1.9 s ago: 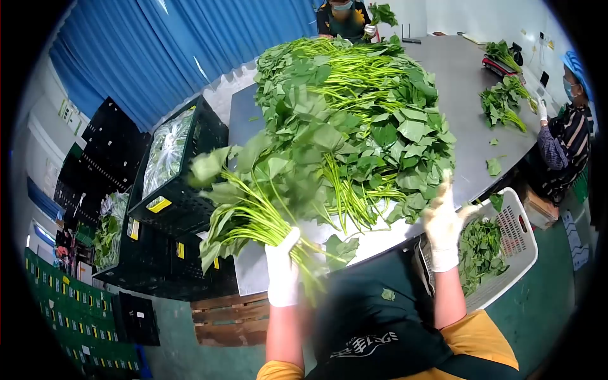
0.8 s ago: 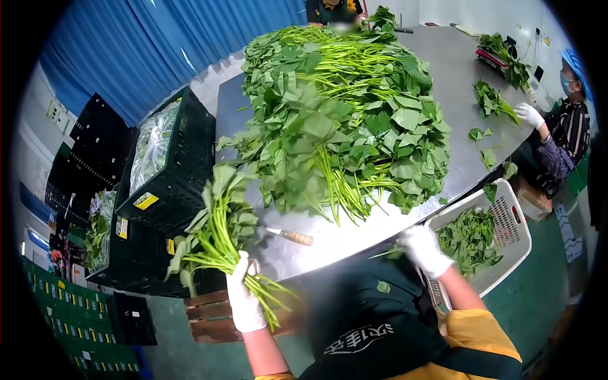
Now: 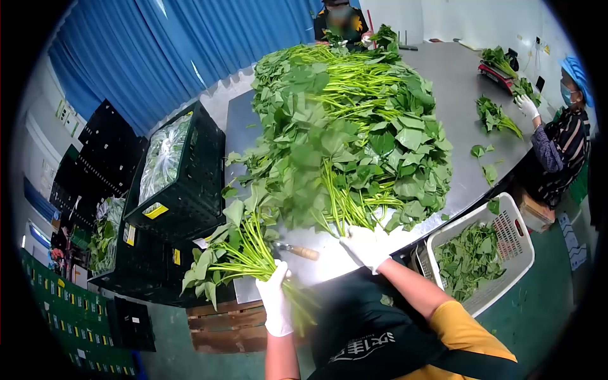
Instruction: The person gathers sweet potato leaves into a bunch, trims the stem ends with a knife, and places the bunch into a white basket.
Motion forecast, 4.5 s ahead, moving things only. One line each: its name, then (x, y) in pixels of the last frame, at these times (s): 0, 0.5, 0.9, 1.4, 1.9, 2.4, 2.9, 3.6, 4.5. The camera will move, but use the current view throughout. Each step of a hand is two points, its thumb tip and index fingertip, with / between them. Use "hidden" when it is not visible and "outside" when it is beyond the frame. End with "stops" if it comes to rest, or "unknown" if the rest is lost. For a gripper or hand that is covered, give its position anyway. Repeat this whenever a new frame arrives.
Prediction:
large bunch of sweet potato leaves: (245, 252) (271, 230) (258, 234) (240, 245) (230, 257) (262, 243) (285, 238) (287, 232) (248, 246)
left hand: (285, 265)/(277, 262) (307, 248)/(301, 243) (299, 251)/(297, 247) (278, 258)/(274, 250) (262, 264)/(258, 261) (302, 256)/(298, 249) (326, 264)/(321, 252) (335, 262)/(334, 266) (294, 271)/(283, 261)
right hand: (342, 238)/(349, 239) (327, 276)/(335, 269) (342, 264)/(339, 266) (396, 237)/(392, 230) (321, 238)/(323, 238) (336, 269)/(341, 266) (348, 269)/(341, 271) (488, 214)/(472, 197) (489, 271)/(499, 261)

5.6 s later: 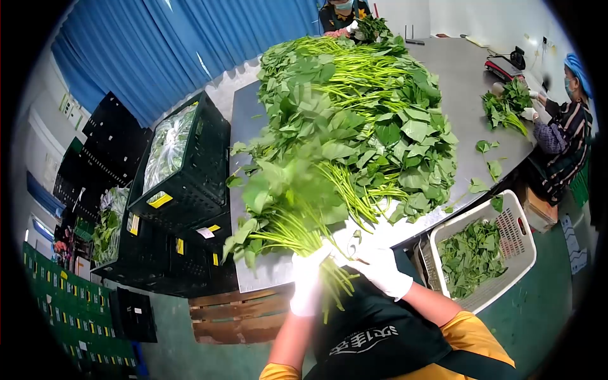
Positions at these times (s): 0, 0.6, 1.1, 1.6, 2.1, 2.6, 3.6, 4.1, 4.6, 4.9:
large bunch of sweet potato leaves: (290, 226) (276, 229) (290, 231) (260, 234) (267, 237) (292, 217) (299, 222) (253, 226) (255, 231) (266, 227)
left hand: (330, 246)/(326, 240) (320, 246)/(314, 240) (343, 251)/(335, 239) (300, 244)/(303, 241) (306, 242)/(303, 240) (330, 236)/(326, 227) (330, 245)/(329, 238) (288, 235)/(283, 230) (293, 242)/(294, 232) (303, 234)/(301, 233)
right hand: (351, 264)/(354, 259) (359, 254)/(358, 259) (342, 241)/(340, 243) (396, 231)/(395, 222) (362, 246)/(366, 245) (359, 262)/(361, 258) (357, 252)/(354, 245) (428, 216)/(425, 195) (390, 197)/(383, 202) (374, 220)/(366, 219)

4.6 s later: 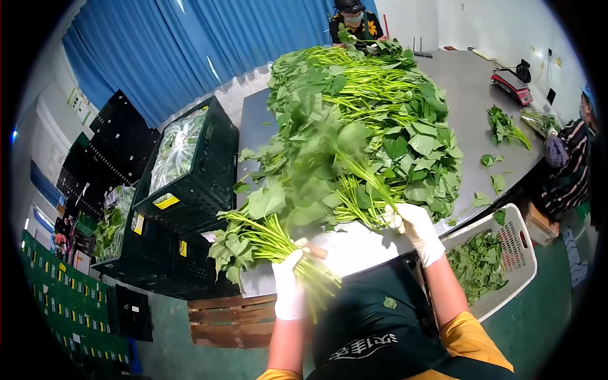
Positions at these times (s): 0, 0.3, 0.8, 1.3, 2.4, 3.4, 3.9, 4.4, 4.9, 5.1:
large bunch of sweet potato leaves: (264, 237) (274, 234) (287, 231) (293, 230) (312, 224) (260, 245) (288, 231) (277, 233) (264, 241) (281, 232)
left hand: (301, 250)/(301, 240) (311, 242)/(309, 241) (324, 247)/(320, 237) (333, 250)/(328, 240) (351, 251)/(344, 241) (292, 253)/(285, 249) (331, 243)/(323, 235) (303, 247)/(308, 239) (296, 251)/(295, 244) (317, 243)/(312, 235)
right hand: (396, 209)/(388, 214) (379, 231)/(372, 230) (355, 265)/(349, 259) (347, 263)/(342, 255) (356, 263)/(352, 256) (370, 229)/(374, 223) (353, 248)/(351, 242) (416, 229)/(412, 221) (379, 216)/(382, 215) (364, 237)/(362, 237)

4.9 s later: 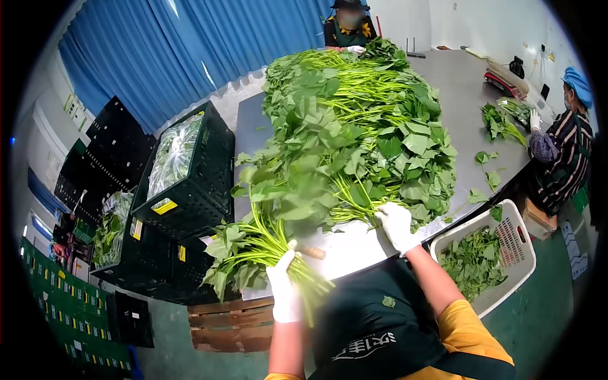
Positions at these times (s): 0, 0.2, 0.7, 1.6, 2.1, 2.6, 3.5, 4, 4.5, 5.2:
large bunch of sweet potato leaves: (263, 242) (279, 233) (297, 227) (288, 227) (297, 225) (267, 239) (279, 232) (294, 226) (264, 227) (265, 244)
left hand: (294, 251)/(293, 245) (315, 242)/(310, 236) (338, 244)/(323, 236) (331, 247)/(319, 237) (331, 250)/(331, 239) (298, 246)/(305, 245) (318, 242)/(315, 238) (337, 250)/(335, 245) (313, 245)/(305, 238) (288, 291)/(276, 279)
right hand: (376, 216)/(378, 214) (361, 236)/(359, 236) (355, 261)/(354, 253) (405, 240)/(410, 238) (358, 255)/(353, 248) (444, 217)/(436, 206) (347, 238)/(348, 240) (366, 260)/(362, 257) (437, 211)/(416, 194) (302, 283)/(293, 269)

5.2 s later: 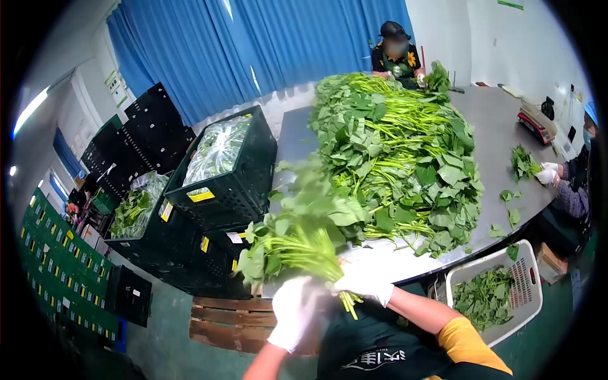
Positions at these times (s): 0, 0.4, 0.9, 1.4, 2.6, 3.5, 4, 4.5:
large bunch of sweet potato leaves: (302, 245) (252, 302) (304, 339) (420, 317) (279, 261) (518, 152) (499, 162) (499, 162)
curved knife with wooden handle: (338, 255) (338, 255) (339, 250) (462, 279) (349, 254) (329, 255) stops
left hand: (316, 292)/(309, 278) (296, 310)/(296, 297) (314, 295)/(313, 293) (442, 277)/(437, 273) (343, 271)/(342, 265) (385, 276)/(387, 257) (363, 277)/(353, 257) (345, 257)/(349, 243)
right hand: (330, 287)/(324, 272) (304, 329)/(311, 326) (339, 261)/(345, 254) (458, 282)/(463, 281) (361, 259)/(358, 245) (495, 178)/(496, 174) (482, 202)/(489, 185) (486, 297)/(490, 291)

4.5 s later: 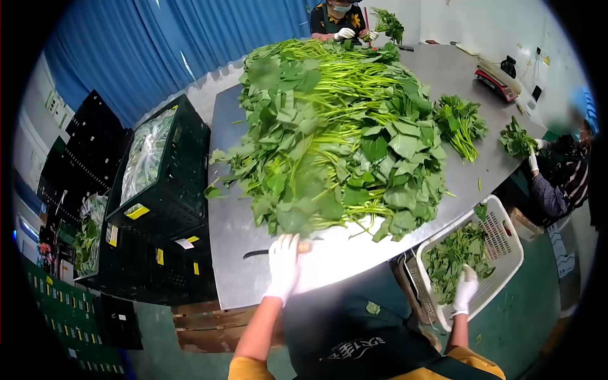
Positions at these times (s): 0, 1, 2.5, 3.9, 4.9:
curved knife with wooden handle: (275, 251) (259, 267) stops
small bunch of sweet potato sprigs: hidden hidden (302, 232) (306, 259) (292, 223)
left hand: (294, 254)/(295, 239) (266, 280)/(263, 266) (334, 264)/(332, 258) (333, 271)/(332, 271) (307, 253)/(305, 247)
right hand: (462, 272)/(465, 265) (348, 248)/(348, 240) (348, 270)/(345, 263) (371, 271)/(369, 266) (325, 267)/(320, 264)

